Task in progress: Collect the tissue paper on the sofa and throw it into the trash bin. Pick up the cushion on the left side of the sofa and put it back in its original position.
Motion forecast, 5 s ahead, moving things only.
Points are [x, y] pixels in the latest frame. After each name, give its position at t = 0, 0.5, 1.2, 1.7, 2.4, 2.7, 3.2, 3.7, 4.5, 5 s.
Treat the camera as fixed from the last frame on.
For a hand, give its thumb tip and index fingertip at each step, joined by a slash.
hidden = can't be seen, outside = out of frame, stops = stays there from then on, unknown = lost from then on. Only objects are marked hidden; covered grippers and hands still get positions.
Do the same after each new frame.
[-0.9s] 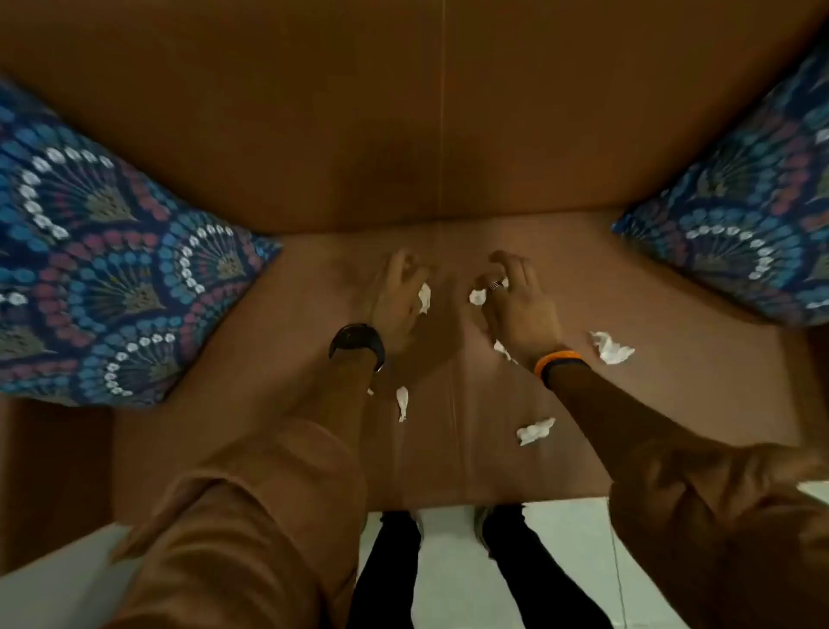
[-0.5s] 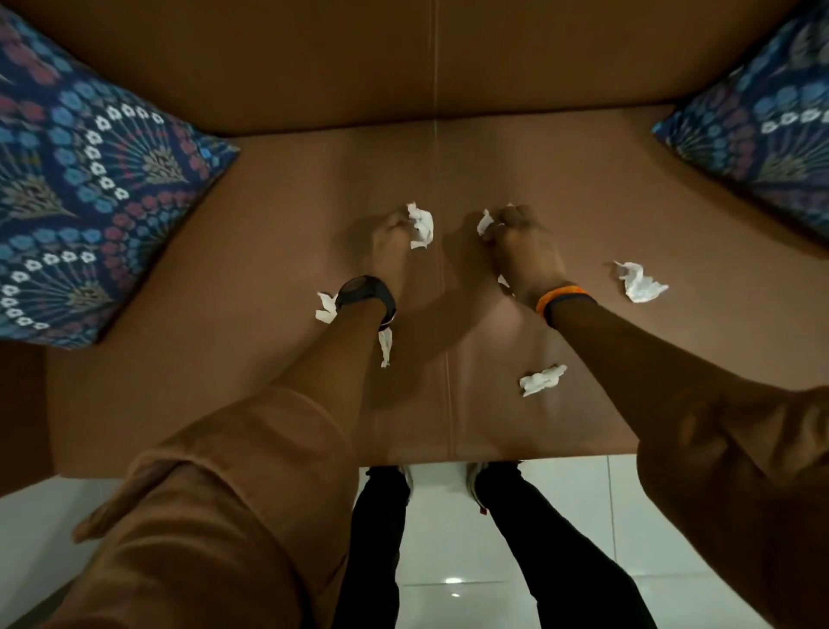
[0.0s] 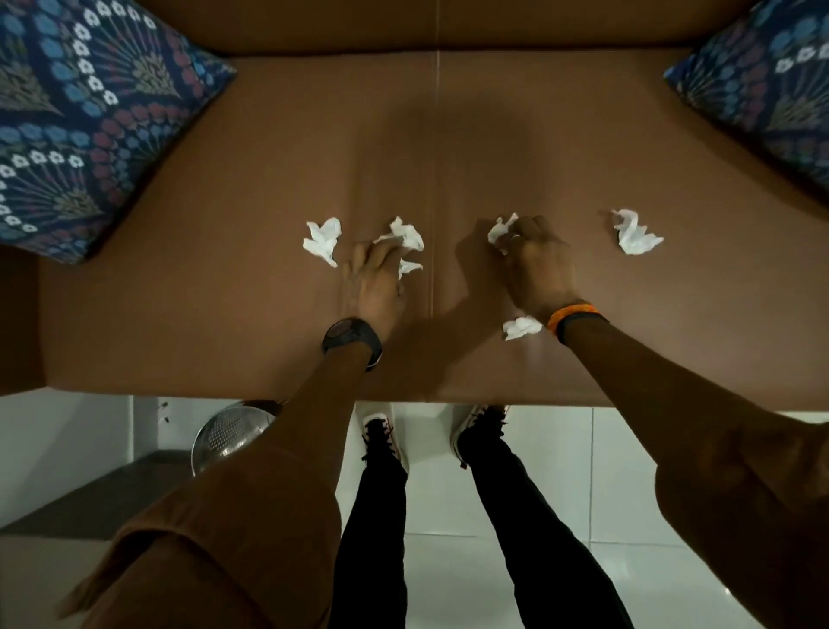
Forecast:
crumpled white tissue: [405, 235] [403, 274] [228, 432] [237, 440] hidden hidden hidden hidden hidden hidden
crumpled white tissue: [501, 230] [516, 309] [326, 390] [326, 390] [396, 347] [565, 244] [518, 262] hidden hidden hidden
twisted white tissue: [408, 268] [404, 293] [242, 451] hidden hidden hidden hidden hidden hidden hidden
crumpled white tissue: [521, 328] [504, 332] [244, 445] hidden hidden hidden hidden hidden hidden hidden
crumpled white tissue: [323, 241] [323, 241] [323, 241] [323, 241] [340, 231] [487, 221] [499, 245] [223, 451] hidden hidden
crumpled white tissue: [635, 235] [635, 235] [635, 235] [635, 235] [635, 235] [637, 227] [530, 267] [250, 435] hidden hidden
blue patterned cushion: [78, 117] [78, 117] [78, 117] [78, 117] [78, 117] [78, 117] [78, 117] [78, 117] [78, 117] outside
left hand: [388, 290]/[404, 255] [385, 306]/[400, 287] [232, 460]/[230, 446] [248, 450]/[225, 434] [336, 253]/[339, 254] [478, 227]/[479, 235] [495, 251]/[500, 252] [229, 442]/[231, 436] [47, 287]/outside outside
right hand: [515, 256]/[506, 244] [521, 351]/[509, 329] [251, 455]/[243, 445] [249, 451]/[240, 439] [412, 338]/[408, 337] [598, 252]/[593, 256] [538, 264]/[530, 262] [248, 439]/[247, 436] [33, 259]/[40, 176] [39, 41]/outside

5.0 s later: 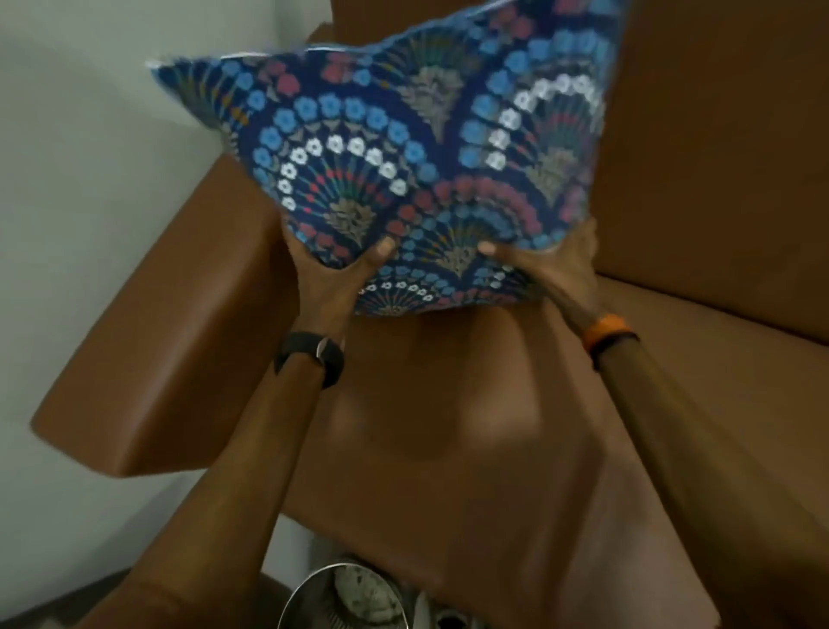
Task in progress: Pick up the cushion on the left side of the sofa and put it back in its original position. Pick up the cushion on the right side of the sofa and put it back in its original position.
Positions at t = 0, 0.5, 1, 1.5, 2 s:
blue patterned cushion: [421, 162] [556, 175] [773, 338] stops
left hand: [390, 241]/[300, 197] [481, 243]/[425, 192] [673, 464]/[655, 394] outside outside
right hand: [477, 244]/[527, 195] [570, 338]/[616, 310] [677, 453]/[741, 420] outside outside

